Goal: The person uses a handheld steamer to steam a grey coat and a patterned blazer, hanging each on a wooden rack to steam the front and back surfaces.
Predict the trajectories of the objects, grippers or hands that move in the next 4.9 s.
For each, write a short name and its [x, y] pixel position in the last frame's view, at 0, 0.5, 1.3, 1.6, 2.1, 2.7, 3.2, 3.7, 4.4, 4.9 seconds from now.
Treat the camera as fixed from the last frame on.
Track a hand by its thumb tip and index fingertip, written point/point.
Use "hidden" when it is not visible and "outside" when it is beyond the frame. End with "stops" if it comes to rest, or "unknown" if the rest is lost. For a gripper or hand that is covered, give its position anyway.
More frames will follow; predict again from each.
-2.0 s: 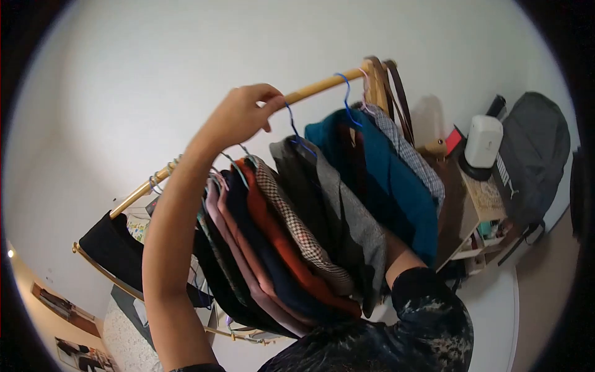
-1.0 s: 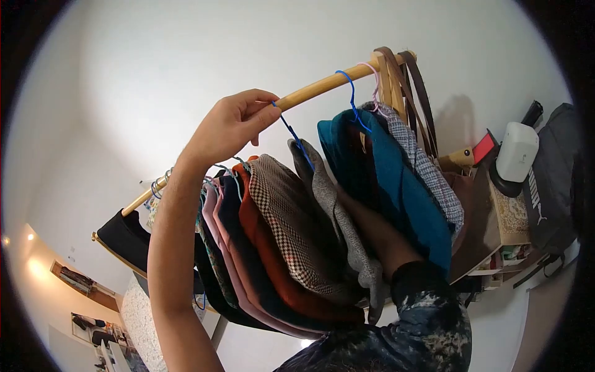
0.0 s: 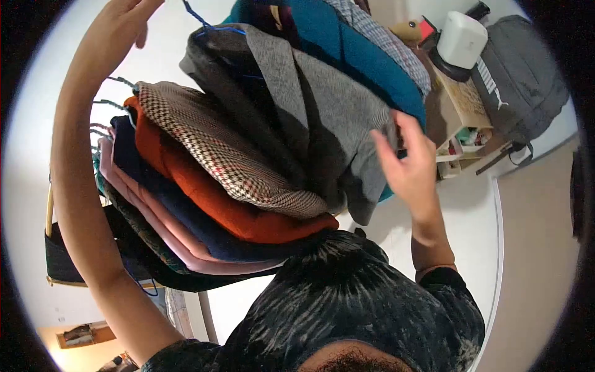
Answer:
grey coat on blue hanger: [302, 116] [301, 120] [309, 97] [278, 107] [278, 98] [317, 209] stops
houndstooth patterned blazer on light blue hanger: [228, 153] [228, 153] [228, 153] [228, 153] [228, 153] [228, 153] [228, 153] [237, 161] [275, 124] [341, 143]
teal coat on blue hanger: [349, 56] [349, 56] [349, 56] [349, 56] [402, 74] [417, 94] [385, 61] stops
left hand: outside outside outside outside outside outside outside [98, 84]/[83, 61] [82, 112]/[74, 94] [84, 114]/[65, 82]
right hand: [378, 134]/[388, 114] [315, 190]/[299, 181] [172, 50]/[179, 11] [212, 9]/outside outside outside [234, 33]/[215, 13] [178, 141]/[174, 98] [246, 59]/[222, 42] [479, 125]/[393, 26]

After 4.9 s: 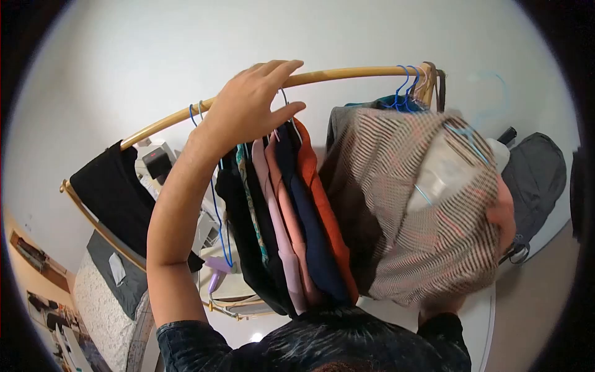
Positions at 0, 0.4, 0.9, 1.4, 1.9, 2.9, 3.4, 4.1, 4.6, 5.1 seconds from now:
houndstooth patterned blazer on light blue hanger: [414, 209] [463, 299] outside outside outside [122, 247] [123, 241] [113, 242] [111, 246] [120, 243]
left hand: [298, 103]/[298, 70] [313, 198]/[322, 153] outside/[420, 364] outside [138, 356]/[139, 354] [120, 267]/[121, 270] [111, 221]/[110, 207] [98, 205]/[101, 202] [91, 207]/[95, 202] [103, 206]/[106, 202]
right hand: [480, 193]/[458, 156] [501, 350]/[515, 293] unknown

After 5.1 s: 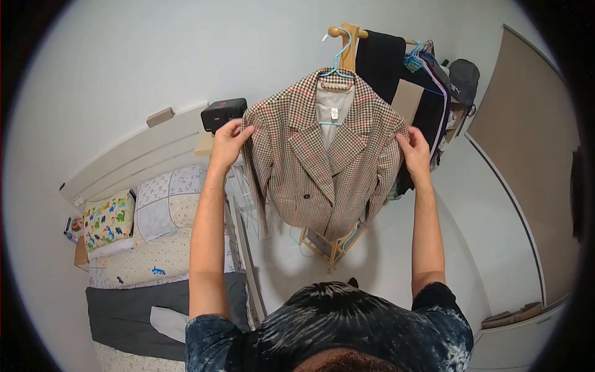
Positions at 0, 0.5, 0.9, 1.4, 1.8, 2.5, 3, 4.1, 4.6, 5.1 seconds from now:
houndstooth patterned blazer on light blue hanger: [325, 158] [323, 157] [314, 161] [286, 184] [294, 184] [330, 160] [330, 156] [308, 161] [298, 164] [294, 177]
purple handheld steamer: hidden hidden hidden hidden hidden [395, 239] [341, 256] [280, 230] [300, 191] [263, 262]
left hand: [252, 128]/[252, 123] [254, 222]/[251, 222] [254, 247]/[253, 248] [245, 280]/[243, 277] [258, 295]/[255, 293] [244, 267]/[242, 268] [238, 272]/[235, 272] [227, 281]/[231, 277] stops
right hand: [399, 135]/[399, 130] [390, 218]/[391, 217] [384, 224]/[386, 222] [347, 209]/[349, 201] [339, 188]/[340, 183] [387, 245]/[390, 249] [331, 272]/[333, 271] [267, 249]/[268, 237] [278, 215]/[283, 201] [252, 276]/[251, 265]

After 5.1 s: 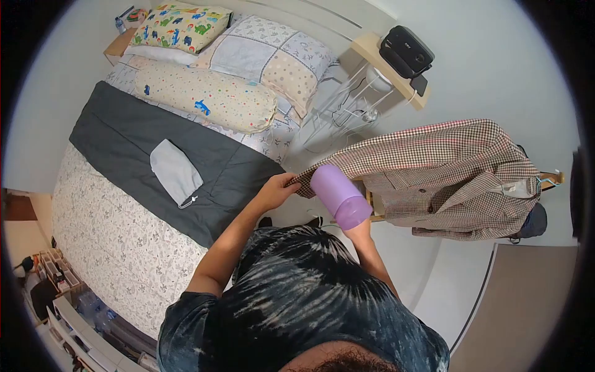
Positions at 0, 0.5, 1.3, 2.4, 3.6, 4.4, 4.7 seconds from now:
houndstooth patterned blazer on light blue hanger: [451, 181] [456, 181] [447, 183] [472, 178] [475, 181] [459, 181] [461, 181]
purple handheld steamer: [340, 196] [401, 180] [345, 199] [463, 185] [454, 175] [347, 199] [408, 180]
right hand: [336, 209]/[342, 197] [385, 194]/[392, 187] [339, 210]/[344, 199] [448, 187]/[449, 189] [438, 185]/[446, 178] [342, 206]/[348, 192] [394, 187]/[404, 177]

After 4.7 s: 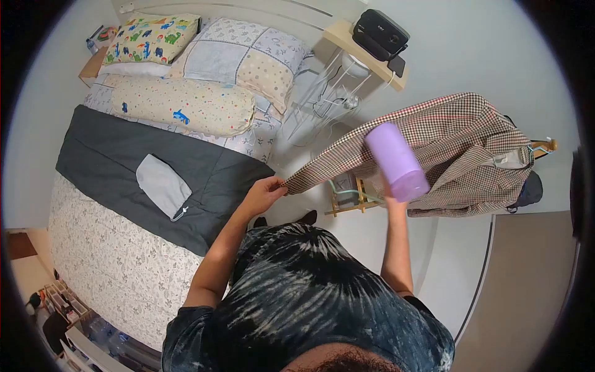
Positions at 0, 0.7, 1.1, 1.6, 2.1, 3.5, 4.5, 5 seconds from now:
purple handheld steamer: [396, 163] [338, 187] [368, 171] [353, 183] [355, 179] [438, 152] [437, 158] [373, 171]
left hand: [285, 189]/[287, 188] [286, 185]/[289, 185] [285, 186]/[288, 186] [285, 183]/[288, 184] [284, 185]/[288, 185] [286, 187]/[288, 188] [290, 201]/[292, 197] [290, 199]/[291, 195]
right hand: [383, 172]/[392, 160] [334, 197]/[336, 184] [357, 186]/[362, 173] [343, 197]/[351, 183] [347, 194]/[352, 182] [420, 158]/[428, 155] [420, 164]/[430, 159] [366, 183]/[374, 174]

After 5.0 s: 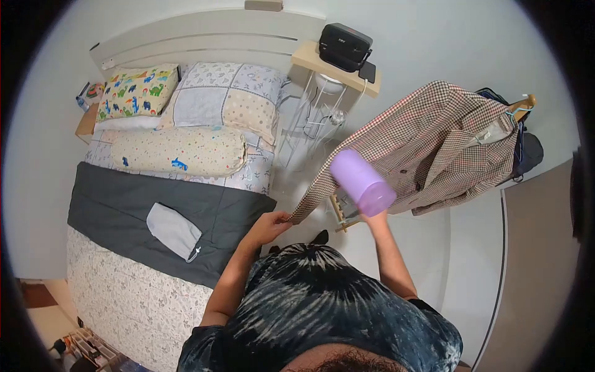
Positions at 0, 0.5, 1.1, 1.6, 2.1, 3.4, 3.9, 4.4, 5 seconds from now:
houndstooth patterned blazer on light blue hanger: [437, 149] [451, 151] [446, 149] [453, 150] [457, 149] [436, 149] [438, 148] [435, 148] [439, 152]
purple handheld steamer: [362, 182] [423, 144] [393, 156] [428, 134] [436, 132] [339, 197] [368, 172] [355, 181] [368, 184]
right hand: [358, 195]/[363, 185] [408, 154]/[419, 146] [388, 166]/[394, 158] [416, 140]/[427, 133] [425, 141]/[432, 133] [337, 207]/[342, 196] [363, 184]/[367, 175] [352, 195]/[354, 185] [359, 198]/[364, 186]

